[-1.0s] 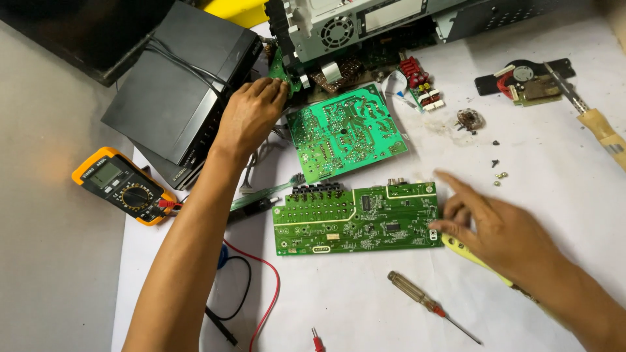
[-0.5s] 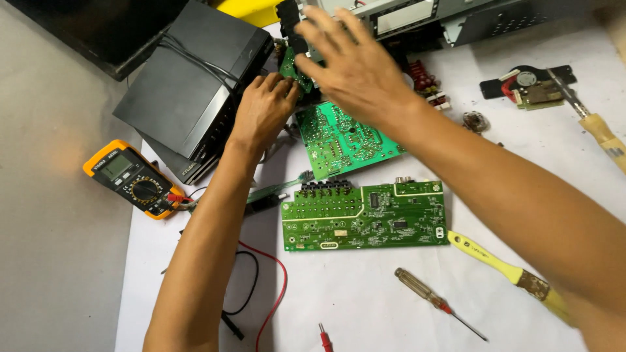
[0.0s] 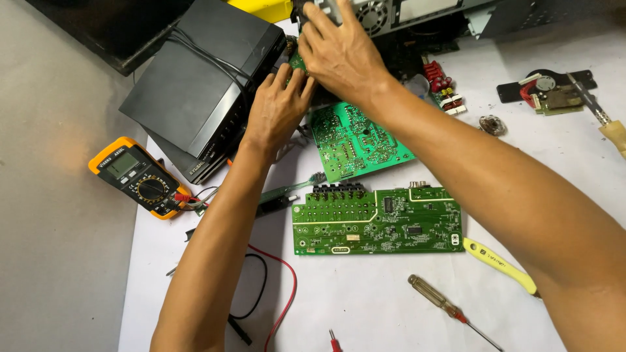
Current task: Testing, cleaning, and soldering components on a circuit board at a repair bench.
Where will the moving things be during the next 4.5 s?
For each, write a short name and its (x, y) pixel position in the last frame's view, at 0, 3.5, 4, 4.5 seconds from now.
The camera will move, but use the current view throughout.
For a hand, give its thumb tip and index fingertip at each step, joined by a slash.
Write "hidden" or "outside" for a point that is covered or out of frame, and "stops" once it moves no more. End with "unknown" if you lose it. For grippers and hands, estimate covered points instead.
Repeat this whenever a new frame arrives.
narrow dark green circuit board with grey cable: (297, 61) (381, 271) stops
left hand: (300, 83)/(308, 80) (295, 296)/(296, 299) (295, 291)/(297, 298) (294, 291)/(300, 284)

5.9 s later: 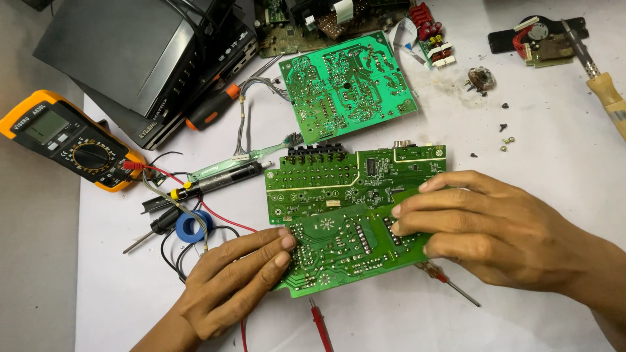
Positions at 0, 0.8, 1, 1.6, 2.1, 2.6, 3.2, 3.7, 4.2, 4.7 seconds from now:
narrow dark green circuit board with grey cable: (364, 244) (380, 227) (380, 224) (364, 243) (369, 237) (371, 239) (371, 239) (371, 239) (367, 244) (373, 240)
clear-handled screwdriver with red collar: (442, 277) (442, 277) (442, 277) (442, 277) (442, 277) (433, 275) (469, 293) stops
blue spool of solder wire: (193, 226) (193, 226) (193, 226) (193, 226) (193, 226) (193, 226) (194, 228) (164, 244) (134, 247) (128, 238)
black multimeter probe with lead: hidden hidden hidden (205, 322) (205, 322) (205, 322) (205, 322) (205, 322) (177, 320) (181, 286)
left hand: (278, 268)/(284, 253) (287, 240)/(279, 223) (293, 237)/(279, 215) (282, 222)/(284, 204) (270, 208)/(268, 194) (141, 177)/(130, 169) (193, 251)/(191, 212) (176, 264)/(177, 208) (146, 264)/(153, 224) (114, 240)/(132, 215)
right hand: (430, 246)/(426, 246) (428, 260)/(430, 210) (425, 254)/(429, 207) (392, 268)/(383, 232) (424, 257)/(410, 201) (431, 300)/(447, 271) (486, 306)/(466, 280) (511, 254)/(507, 217) (423, 266)/(401, 224) (429, 269)/(406, 224)

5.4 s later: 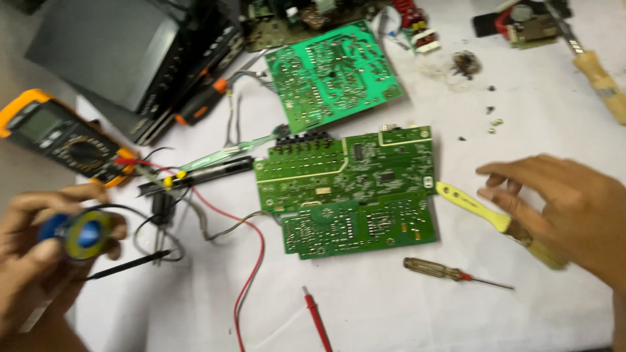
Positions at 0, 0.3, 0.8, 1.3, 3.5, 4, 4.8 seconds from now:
blue spool of solder wire: (76, 236) outside (169, 215) (308, 263) (274, 239) (281, 249) (303, 249)
wooden-handled soldering iron: (587, 65) (587, 65) (587, 65) (587, 65) hidden hidden (476, 225)
black multimeter probe with lead: (132, 264) (126, 295) (144, 279) (158, 266) stops
left hand: (52, 245)/(75, 212) (38, 231)/(11, 212) (223, 217)/(191, 198) (342, 287)/(301, 265) (295, 233)/(289, 225) (303, 244)/(282, 237) (312, 239)/(306, 243)
right hand: (483, 197)/(483, 170) (475, 205)/(466, 178) (422, 256)/(408, 218) (370, 275)/(365, 276) unknown

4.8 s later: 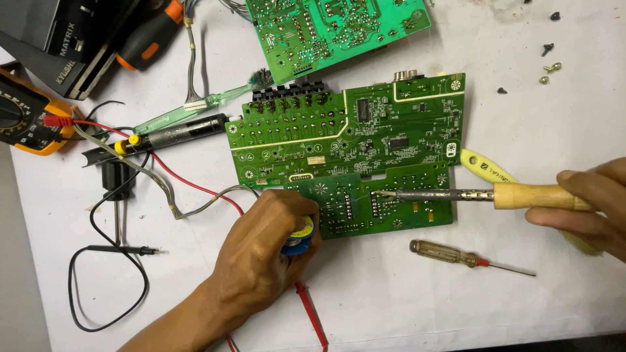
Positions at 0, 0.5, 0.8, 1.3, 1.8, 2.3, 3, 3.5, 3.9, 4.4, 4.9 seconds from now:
blue spool of solder wire: (298, 236) (304, 232) (306, 232) (306, 232) (307, 232) (309, 232) (309, 234) (310, 235) (312, 234) (313, 234) (316, 239)
left hand: (310, 220)/(303, 228) (319, 220)/(317, 217) (320, 217)/(310, 218) (318, 217)/(310, 220) (319, 215)/(312, 216) (320, 216)/(314, 216) (319, 216)/(315, 216) (320, 219)/(318, 214) (322, 216)/(319, 215) (321, 215)/(320, 213) (320, 220)/(322, 219)
right hand: (548, 222)/(556, 177) (539, 221)/(558, 175) (539, 221)/(560, 177) (531, 222)/(545, 176) (531, 222)/(548, 176) (534, 218)/(539, 184) (546, 208)/(524, 205) (537, 222)/(543, 185) (534, 224)/(548, 179) (535, 226)/(552, 177) unknown

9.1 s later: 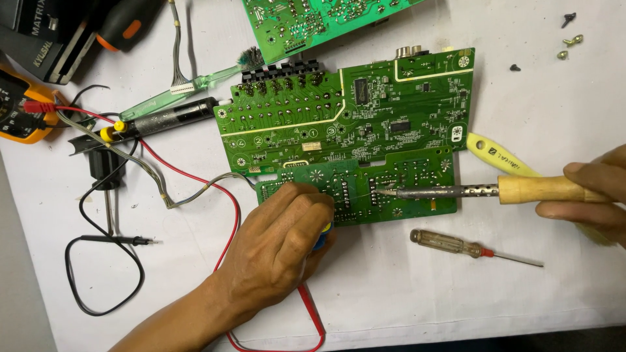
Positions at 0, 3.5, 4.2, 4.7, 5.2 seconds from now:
blue spool of solder wire: (322, 235) (291, 241) hidden hidden hidden
wooden-handled soldering iron: (512, 190) (505, 189) (493, 182) stops
left hand: (324, 213)/(327, 211) (292, 216)/(295, 214) (295, 213)/(300, 213) stops
right hand: (562, 215)/(572, 162) (547, 205)/(570, 169) (531, 206)/(553, 169) (527, 204)/(552, 167) (529, 206)/(547, 164)

